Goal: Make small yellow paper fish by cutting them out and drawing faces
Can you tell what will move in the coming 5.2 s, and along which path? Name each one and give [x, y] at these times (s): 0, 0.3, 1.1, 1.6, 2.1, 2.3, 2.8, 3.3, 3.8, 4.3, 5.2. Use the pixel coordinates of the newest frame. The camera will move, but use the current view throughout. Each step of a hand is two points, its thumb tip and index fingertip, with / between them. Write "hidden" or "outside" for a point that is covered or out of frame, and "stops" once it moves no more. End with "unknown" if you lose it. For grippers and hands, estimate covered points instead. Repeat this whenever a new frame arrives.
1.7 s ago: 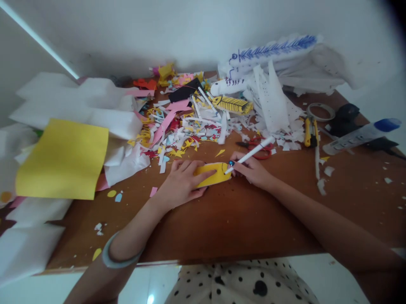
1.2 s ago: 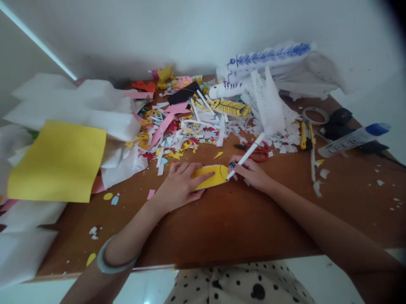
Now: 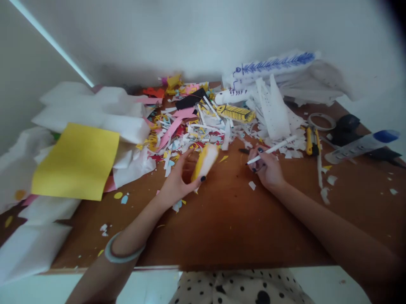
yellow paper fish with white foam core: [205, 162] [191, 168] [206, 182] [211, 183] stops
white marker pen: [271, 150] [272, 149] [261, 173] [252, 176] [251, 184] [250, 184] [251, 183] [252, 182] [252, 184] [251, 185] [252, 182]
left hand: [203, 179]/[197, 153] [198, 182]/[192, 157] [209, 191]/[211, 169] [211, 190]/[214, 176] stops
right hand: [257, 151]/[255, 161] [258, 149]/[256, 158] [234, 173]/[233, 172] [231, 177]/[230, 175] [231, 181]/[227, 177] [231, 181]/[227, 177] [231, 182]/[227, 179] [231, 180]/[227, 178] [231, 187]/[228, 186] [231, 185]/[228, 184] [231, 188]/[229, 187]

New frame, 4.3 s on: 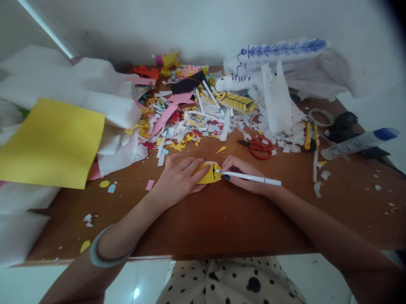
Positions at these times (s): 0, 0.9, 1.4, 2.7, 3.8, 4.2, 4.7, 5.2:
yellow paper fish with white foam core: [206, 174] [205, 173] [205, 174] [197, 165] [205, 172] stops
white marker pen: [249, 177] [250, 174] [249, 171] [264, 155] [253, 167] stops
left hand: [203, 180]/[208, 169] [203, 179]/[208, 169] [204, 180]/[208, 169] [199, 178]/[199, 151] [202, 180]/[207, 162] stops
right hand: [228, 177]/[224, 175] [228, 179]/[225, 179] [226, 176]/[224, 176] [243, 153]/[240, 153] [228, 171]/[227, 172] stops

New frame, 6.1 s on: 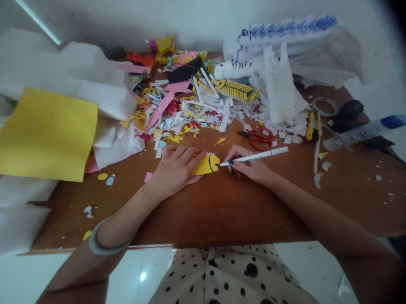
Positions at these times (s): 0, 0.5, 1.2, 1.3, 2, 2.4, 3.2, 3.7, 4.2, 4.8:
white marker pen: [254, 157] [258, 151] [263, 158] [263, 156] [259, 155] [256, 154] [262, 155] [257, 162] [260, 157] [257, 157]
left hand: [201, 171]/[204, 154] [203, 173]/[202, 158] [202, 174]/[202, 161] [202, 174]/[203, 162] [202, 173]/[205, 162] [201, 174]/[206, 162] [202, 176]/[206, 162] [205, 176]/[209, 162] stops
right hand: [228, 163]/[229, 163] [233, 158]/[232, 160] [236, 151]/[231, 147] [236, 150]/[231, 150] [233, 154]/[232, 156] [233, 153]/[231, 152] [239, 152]/[236, 151] [230, 159]/[228, 157] [235, 158]/[232, 156] [232, 160]/[234, 160]

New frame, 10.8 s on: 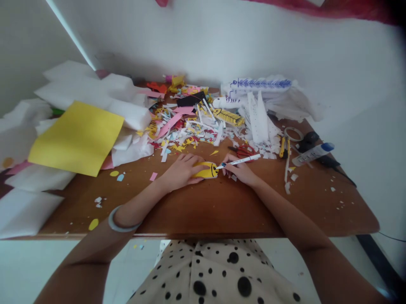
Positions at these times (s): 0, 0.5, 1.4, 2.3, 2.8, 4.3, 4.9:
yellow paper fish with white foam core: [203, 171] [203, 170] [203, 171] [204, 171] [203, 171] [201, 165] [209, 162]
white marker pen: [239, 162] [238, 162] [238, 163] [239, 162] [237, 162] [248, 165] [252, 165]
left hand: [203, 178]/[208, 168] [203, 178]/[208, 168] [202, 178]/[208, 168] [202, 178]/[208, 168] [202, 178]/[208, 168] [185, 171]/[191, 159] [198, 173]/[197, 158]
right hand: [222, 165]/[225, 168] [222, 165]/[224, 167] [222, 165]/[224, 168] [222, 165]/[225, 168] [222, 164]/[225, 167] [240, 150]/[238, 147] [244, 148]/[242, 145]

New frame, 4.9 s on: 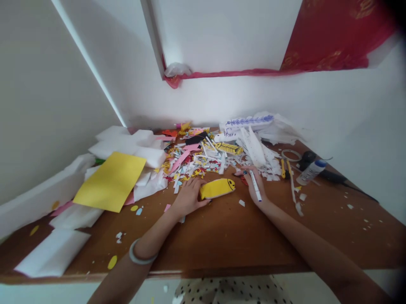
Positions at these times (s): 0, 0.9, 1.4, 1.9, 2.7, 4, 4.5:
yellow paper fish with white foam core: [217, 188] [216, 189] [216, 193] [217, 194] [224, 199] stops
left hand: [209, 199]/[207, 185] [206, 198]/[206, 186] [205, 201]/[205, 187] [210, 202]/[209, 188] [206, 193]/[204, 186] [181, 176]/[178, 161] [182, 177]/[182, 166]
right hand: [245, 171]/[244, 169] [244, 173]/[242, 171] [244, 174]/[242, 171] [244, 172]/[242, 171] [244, 175]/[242, 169] [265, 174]/[254, 173] [260, 172]/[252, 168]

